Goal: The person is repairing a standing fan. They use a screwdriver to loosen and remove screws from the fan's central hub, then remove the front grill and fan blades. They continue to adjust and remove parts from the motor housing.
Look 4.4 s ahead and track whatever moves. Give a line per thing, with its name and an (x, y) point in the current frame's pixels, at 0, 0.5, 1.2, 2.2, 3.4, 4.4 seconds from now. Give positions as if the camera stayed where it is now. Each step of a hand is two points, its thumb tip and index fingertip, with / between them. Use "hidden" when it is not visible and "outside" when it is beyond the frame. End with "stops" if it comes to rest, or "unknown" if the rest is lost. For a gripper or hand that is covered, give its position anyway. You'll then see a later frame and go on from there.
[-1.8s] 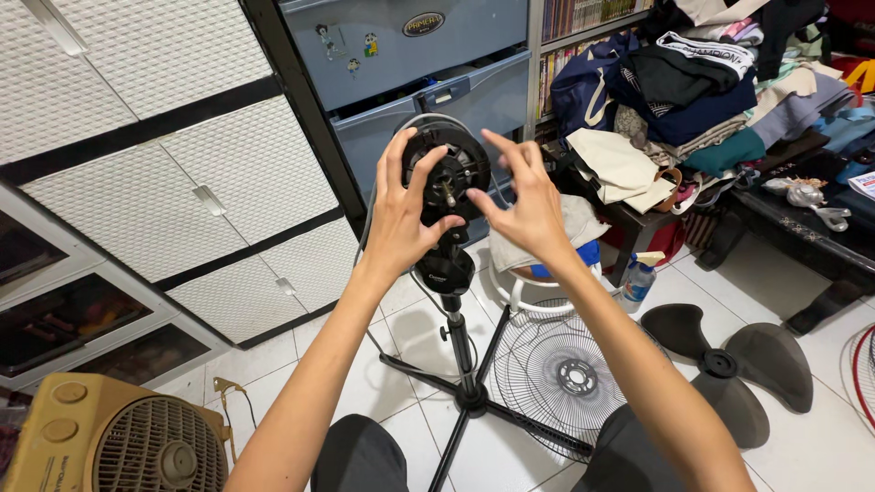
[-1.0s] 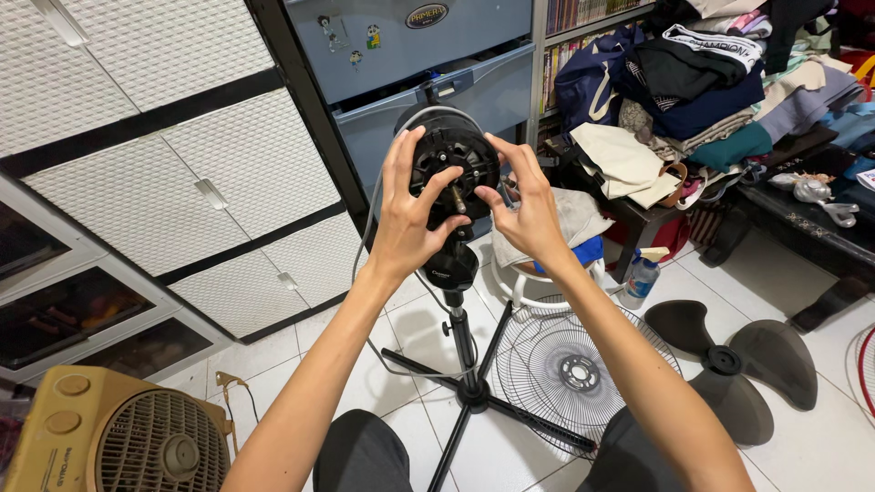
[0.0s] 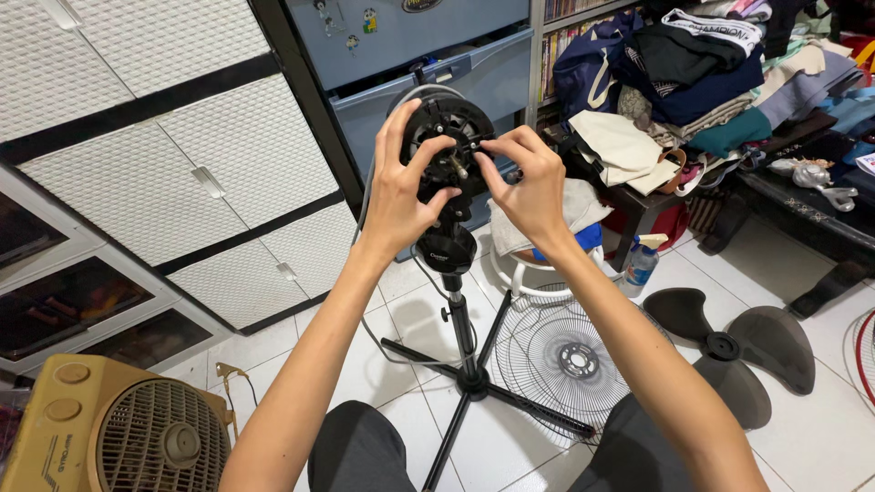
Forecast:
black fan motor housing: (450, 146) (456, 146) (458, 141) (442, 148) (442, 139) (471, 138)
small screwdriver: (513, 176) (484, 191) (484, 182) (550, 242) (530, 283) (533, 206)
small silver screw: (477, 144) hidden hidden hidden (504, 258) (488, 161)
left hand: (455, 195)/(451, 145) (451, 194)/(445, 146) (446, 195)/(444, 147) (449, 193)/(441, 146) (453, 187)/(450, 135) (451, 188)/(443, 126)
right hand: (481, 155)/(485, 141) (470, 152)/(475, 146) (468, 154)/(473, 145) (527, 215)/(531, 210) (507, 261)/(511, 255) (497, 174)/(494, 164)

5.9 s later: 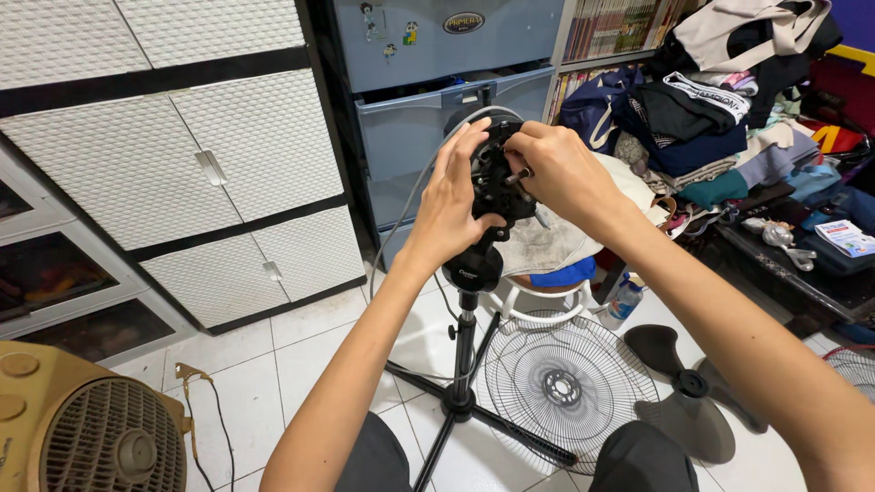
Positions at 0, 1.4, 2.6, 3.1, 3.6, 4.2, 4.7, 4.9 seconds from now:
small screwdriver: (520, 175) (548, 472) outside (683, 331) (511, 214) (505, 203) (502, 202) (493, 199)
left hand: (502, 223)/(484, 134) (512, 436)/(510, 428) (517, 435)/(513, 447) (510, 326)/(497, 310) (500, 100)/(529, 130) (496, 104)/(524, 135) (494, 98)/(527, 133) (493, 96)/(526, 133)
right hand: (518, 171)/(511, 155) (544, 475)/(547, 476) outside (664, 313)/(669, 302) (517, 227)/(524, 221) (526, 220)/(516, 206) (525, 217)/(515, 206) (519, 227)/(503, 200)

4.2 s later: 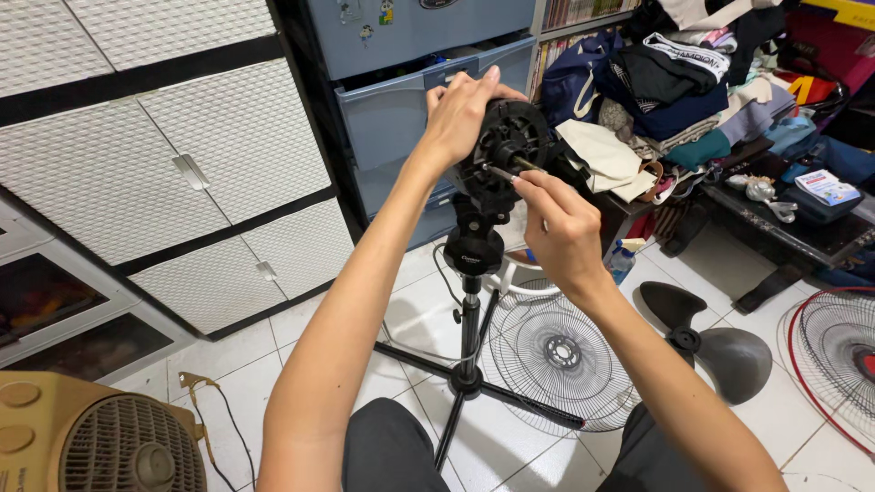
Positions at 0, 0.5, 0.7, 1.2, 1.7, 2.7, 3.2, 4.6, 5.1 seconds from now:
small screwdriver: (510, 178) (507, 176) (497, 174) (493, 170) (499, 172) (494, 171) (497, 171) (572, 274) (566, 307)
left hand: (491, 74)/(520, 104) (489, 67)/(523, 102) (489, 65)/(522, 101) (487, 62)/(522, 101) (487, 58)/(523, 97) (486, 59)/(522, 100) (487, 58)/(523, 101) (515, 173)/(478, 115) (522, 166)/(471, 99)
right hand: (532, 193)/(522, 180) (531, 190)/(521, 179) (526, 201)/(509, 174) (520, 202)/(510, 166) (506, 189)/(533, 180) (531, 199)/(515, 163) (500, 186)/(524, 191) (553, 270)/(554, 268) (550, 307)/(550, 308)

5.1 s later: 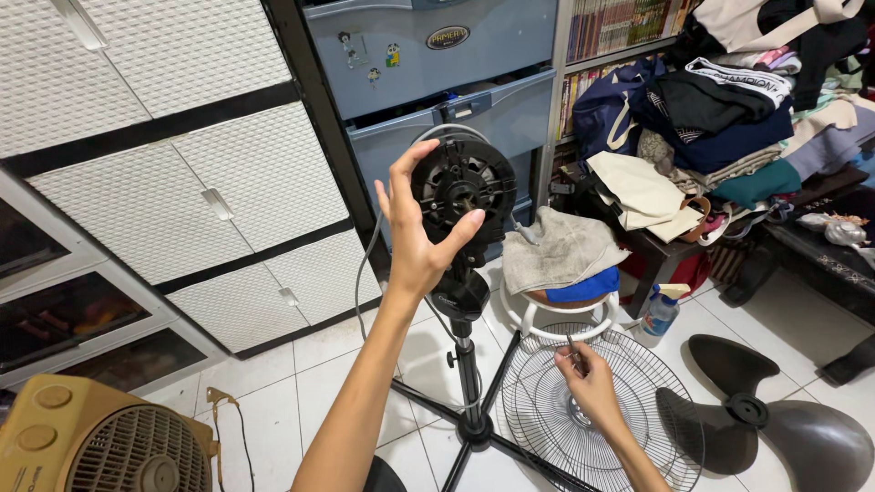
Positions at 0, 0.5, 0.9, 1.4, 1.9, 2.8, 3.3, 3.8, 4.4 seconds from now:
small screwdriver: (576, 358) (575, 362) (569, 368) (563, 374) (584, 312) (532, 191) (527, 198) stops
left hand: (482, 217)/(430, 149) (487, 221)/(430, 142) (499, 225)/(441, 147) (500, 227)/(427, 150) (500, 228)/(442, 154) (480, 219)/(424, 149) (489, 221)/(431, 149) (479, 221)/(427, 142) (479, 229)/(475, 206)
right hand: (557, 357)/(559, 358) (555, 362)/(558, 363) (551, 370)/(555, 369) (545, 375)/(553, 376) (564, 305)/(564, 301) (501, 178)/(503, 148) stops

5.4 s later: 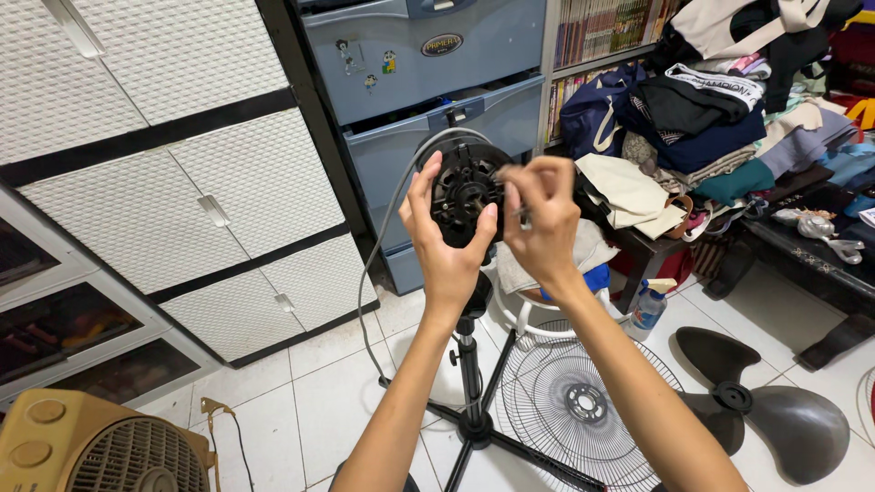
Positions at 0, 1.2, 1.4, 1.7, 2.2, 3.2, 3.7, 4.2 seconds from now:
black fan motor housing: (470, 190) (465, 194) (467, 195) (463, 194) (461, 200) (468, 209) (475, 203) (474, 202)
small screwdriver: (524, 216) (502, 229) (503, 235) (496, 235) (483, 246) (490, 259) stops
left hand: (493, 211)/(438, 164) (491, 219)/(440, 168) (491, 220)/(436, 165) (421, 169)/(408, 141) (458, 155)/(438, 126) (474, 170)/(444, 125) (486, 176)/(460, 126) (464, 173)/(462, 127)
right hand: (507, 196)/(505, 171) (489, 214)/(484, 175) (491, 224)/(483, 176) (478, 236)/(479, 174) (447, 246)/(483, 177) (454, 252)/(491, 188) (460, 255)/(502, 195) (459, 252)/(507, 187)

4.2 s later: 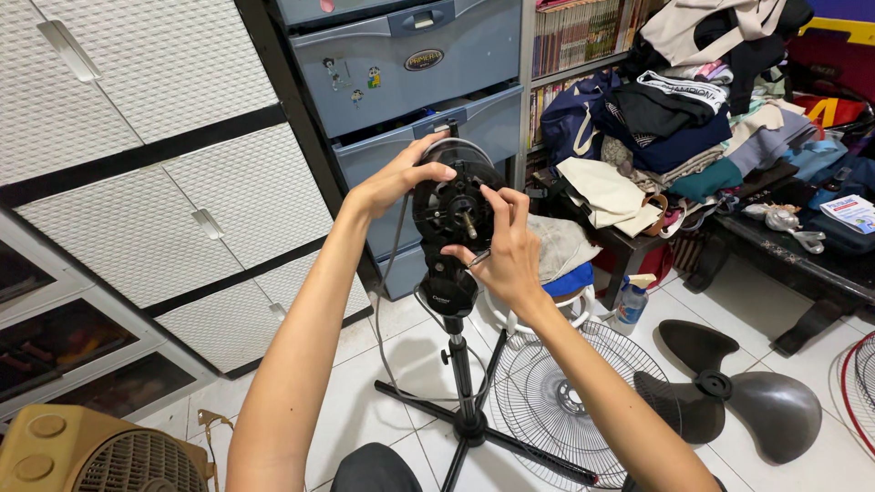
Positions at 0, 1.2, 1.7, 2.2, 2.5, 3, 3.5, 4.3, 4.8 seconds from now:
black fan motor housing: (458, 202) (440, 198) (442, 196) (439, 197) (438, 195) (449, 193) stops
small screwdriver: (480, 258) (472, 226) (472, 229) (477, 259) (494, 247) (511, 251) (522, 262) (703, 413) outside
left hand: (447, 175)/(445, 133) (416, 168)/(421, 137) (422, 169)/(411, 129) (412, 170)/(406, 135) (410, 171)/(406, 137) (419, 168)/(417, 143) (409, 169)/(411, 141) (418, 171)/(420, 140) (414, 170)/(419, 139)
right hand: (446, 250)/(488, 188) (441, 249)/(456, 147) (443, 252)/(463, 148) (430, 235)/(434, 193) (444, 234)/(467, 187) (465, 249)/(501, 187) (473, 253)/(502, 207) (679, 402)/(687, 415) outside

